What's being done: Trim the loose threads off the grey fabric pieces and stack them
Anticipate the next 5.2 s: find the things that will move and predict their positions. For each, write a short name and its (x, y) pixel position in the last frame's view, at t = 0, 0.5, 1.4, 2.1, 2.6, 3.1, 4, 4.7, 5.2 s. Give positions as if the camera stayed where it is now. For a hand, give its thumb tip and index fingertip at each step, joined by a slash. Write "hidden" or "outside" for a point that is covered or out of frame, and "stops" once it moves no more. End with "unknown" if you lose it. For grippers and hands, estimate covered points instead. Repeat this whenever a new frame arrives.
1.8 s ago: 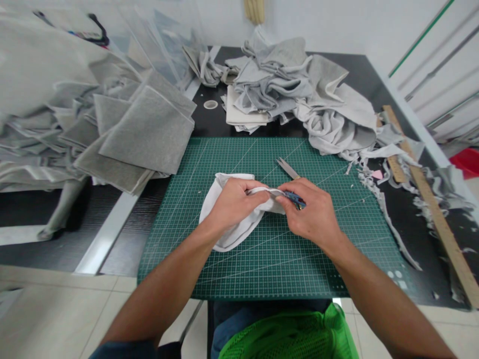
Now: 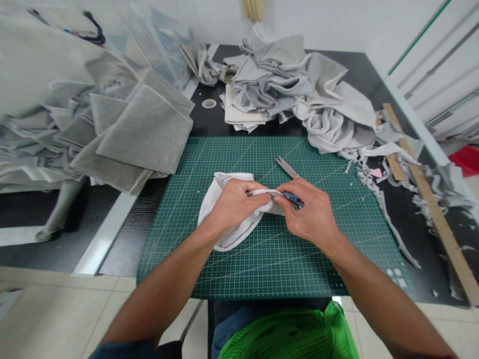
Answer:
light grey fabric piece with stitched edge: (239, 221) (239, 221) (244, 214) (245, 210) (244, 210) (244, 212) stops
dark blue thread snips: (288, 197) (286, 196) (297, 194) (306, 183) (294, 190) (291, 192) stops
left hand: (269, 196)/(273, 200) (271, 199)/(265, 187) (260, 184)/(259, 193) (263, 187)/(264, 182) (263, 187)/(265, 181) (266, 192)/(267, 191) (268, 192)/(269, 192) stops
right hand: (279, 199)/(276, 194) (270, 204)/(272, 186) (283, 197)/(285, 196) (292, 185)/(293, 173) (284, 193)/(281, 181) (282, 195)/(278, 184) (282, 195)/(277, 188) stops

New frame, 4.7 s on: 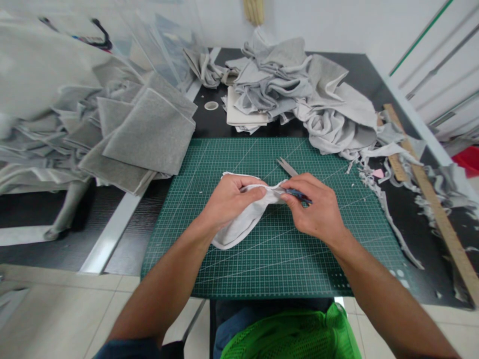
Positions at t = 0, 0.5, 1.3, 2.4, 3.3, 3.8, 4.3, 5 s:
left hand: (268, 192)/(270, 192) (270, 192)/(271, 195) (269, 193)/(271, 196) (271, 195)/(273, 196) (270, 198)/(272, 195) (270, 200)/(272, 193) (274, 202)/(275, 197) (275, 202)/(276, 197)

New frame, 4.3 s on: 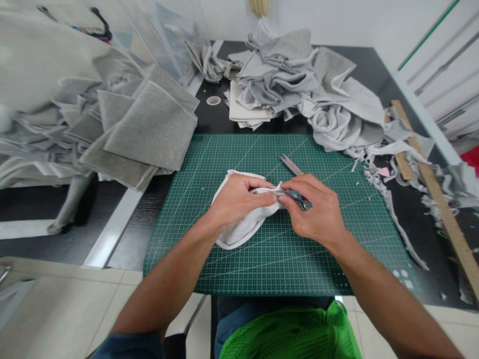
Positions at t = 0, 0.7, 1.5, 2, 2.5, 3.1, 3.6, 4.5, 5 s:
light grey fabric piece with stitched edge: (247, 216) (247, 217) (247, 219) (247, 218) (252, 216) (254, 214) (254, 206) (252, 210) (252, 213)
dark blue thread snips: (293, 194) (292, 196) (292, 197) (292, 195) (301, 192) (303, 188) (320, 172) (297, 190) (296, 191)
left hand: (277, 199)/(278, 194) (278, 200)/(280, 194) (276, 203)/(280, 199) (277, 202)/(276, 189) (267, 205)/(267, 191) (272, 195)/(269, 192) (267, 185)/(269, 182) (270, 186)/(274, 184) (275, 191)/(277, 194)
right hand: (284, 198)/(280, 188) (284, 198)/(280, 190) (283, 200)/(277, 193) (280, 202)/(280, 187) (283, 200)/(283, 190) (290, 191)/(287, 191) (309, 174)/(309, 165) (284, 192)/(283, 182) (284, 192)/(282, 183)

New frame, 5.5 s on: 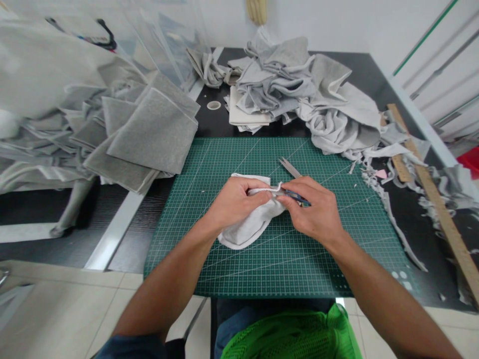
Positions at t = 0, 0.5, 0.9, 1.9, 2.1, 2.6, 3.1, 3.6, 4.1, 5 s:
dark blue thread snips: (293, 195) (292, 196) (293, 197) (291, 198) (290, 198) (290, 196) (298, 190) (301, 189) (311, 182) (296, 196)
left hand: (271, 195)/(275, 200) (271, 196)/(276, 199) (271, 196)/(275, 199) (273, 199)/(273, 205) (274, 200)/(275, 205) (275, 200)/(275, 198) (259, 199)/(261, 196) (270, 201)/(270, 192) (263, 191)/(263, 191) (269, 195)/(271, 192)
right hand: (281, 197)/(279, 188) (281, 198)/(279, 190) (283, 197)/(278, 191) (280, 200)/(278, 193) (281, 200)/(277, 194) (278, 200)/(277, 192) (285, 193)/(286, 186) (287, 191)/(287, 189) (296, 182)/(296, 180) (282, 198)/(279, 189)

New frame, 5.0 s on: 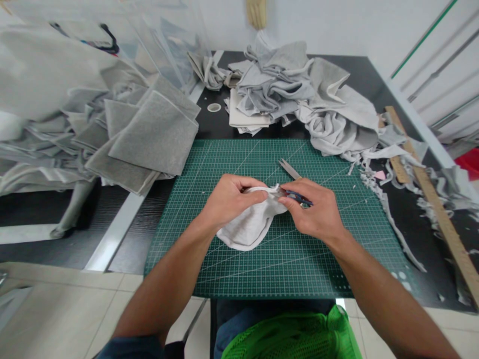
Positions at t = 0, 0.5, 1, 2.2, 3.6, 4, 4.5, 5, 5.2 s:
dark blue thread snips: (295, 196) (293, 197) (293, 197) (291, 199) (290, 198) (295, 192) (301, 187) (298, 190) (296, 191)
left hand: (268, 196)/(270, 193) (270, 199)/(273, 195) (269, 198)/(273, 195) (271, 201)/(275, 197) (269, 201)/(274, 203) (269, 204)/(271, 193) (259, 200)/(258, 198) (265, 198)/(264, 192) (263, 193)/(266, 191)
right hand: (281, 199)/(278, 190) (280, 200)/(276, 189) (280, 199)/(276, 191) (278, 201)/(277, 193) (277, 202)/(277, 193) (282, 195)/(287, 188) (290, 190)/(293, 182) (287, 194)/(289, 185) (285, 195)/(286, 184)

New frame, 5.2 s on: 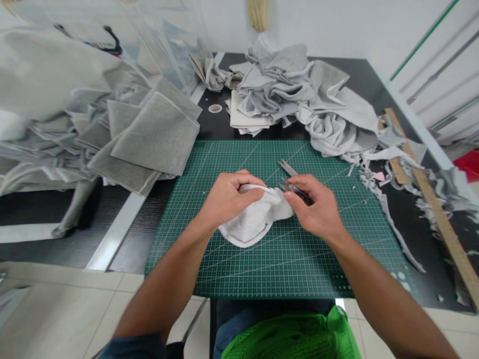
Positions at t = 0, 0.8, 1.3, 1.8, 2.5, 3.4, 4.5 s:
left hand: (264, 193)/(267, 191) (266, 192)/(267, 196) (270, 194)/(271, 197) stops
right hand: (286, 195)/(286, 185) (281, 201)/(280, 191) stops

